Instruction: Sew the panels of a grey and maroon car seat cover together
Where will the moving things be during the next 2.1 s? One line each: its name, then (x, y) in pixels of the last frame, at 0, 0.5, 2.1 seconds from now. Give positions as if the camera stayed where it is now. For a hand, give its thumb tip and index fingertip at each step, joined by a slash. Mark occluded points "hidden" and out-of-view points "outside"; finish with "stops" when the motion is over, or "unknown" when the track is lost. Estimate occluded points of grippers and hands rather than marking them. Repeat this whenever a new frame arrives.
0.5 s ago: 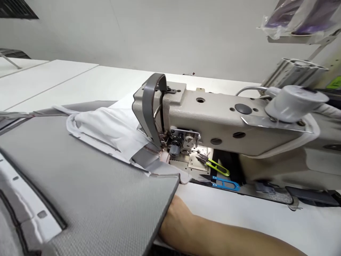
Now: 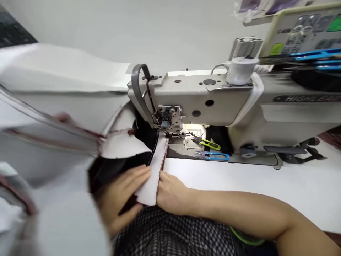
grey and maroon car seat cover: (72, 146) (87, 148) (103, 134)
left hand: (142, 196)/(157, 174) (144, 187)/(159, 176) unknown
right hand: (150, 196)/(150, 196) (150, 200)/(149, 195) (158, 170)/(158, 169)

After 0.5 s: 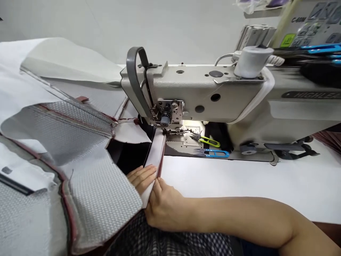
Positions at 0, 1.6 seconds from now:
grey and maroon car seat cover: (75, 149) (93, 132)
right hand: (150, 202)/(149, 196) (157, 170)/(157, 168)

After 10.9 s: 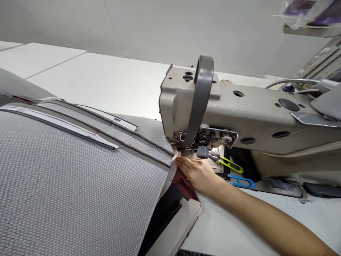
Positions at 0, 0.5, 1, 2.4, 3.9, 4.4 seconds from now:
grey and maroon car seat cover: (88, 174) (86, 174) (61, 191) (78, 173) (98, 179) (67, 204)
right hand: (183, 168)/(177, 167) (192, 179)/(181, 170) (174, 213)/(167, 193) (186, 195)/(173, 193) (179, 194)/(184, 171) (191, 229)/(190, 194)

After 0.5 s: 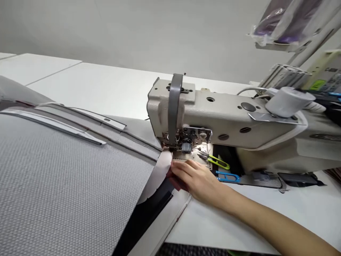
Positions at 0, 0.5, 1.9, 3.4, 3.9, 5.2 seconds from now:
grey and maroon car seat cover: (83, 174) (60, 189) (75, 173) (95, 175) (67, 197) (97, 154)
right hand: (182, 176)/(172, 168) (166, 208)/(160, 191) (177, 191)/(165, 190) (170, 189)/(175, 169) (181, 221)/(180, 189) (161, 207)/(154, 193)

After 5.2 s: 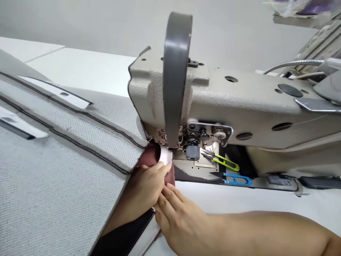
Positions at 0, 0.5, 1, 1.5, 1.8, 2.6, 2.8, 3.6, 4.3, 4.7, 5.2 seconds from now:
grey and maroon car seat cover: (72, 160) (85, 139) (73, 140) (55, 156) (62, 151) (74, 130) (74, 130) (70, 121) (79, 107) (92, 96) (97, 89)
right hand: (159, 223)/(151, 204) (157, 204)/(152, 188) (158, 188)/(151, 178) (158, 209)/(156, 210) (157, 215)/(153, 207) (162, 187)/(160, 187) (163, 185)/(159, 184) (163, 189)/(155, 180) (156, 195)/(153, 176) (152, 196)/(150, 170) (123, 217)/(143, 169)

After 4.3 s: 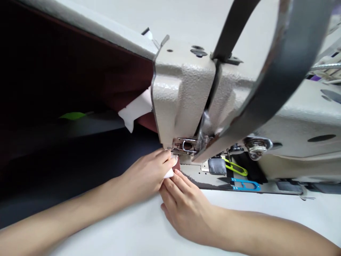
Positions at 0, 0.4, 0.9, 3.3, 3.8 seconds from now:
grey and maroon car seat cover: (72, 107) (88, 93) (94, 86) outside hidden
left hand: (167, 168)/(171, 170) (165, 162)/(176, 162) (164, 160)/(168, 166) unknown
right hand: (163, 206)/(158, 184) (159, 207)/(155, 178) (127, 236)/(147, 177) (142, 214)/(150, 176) outside

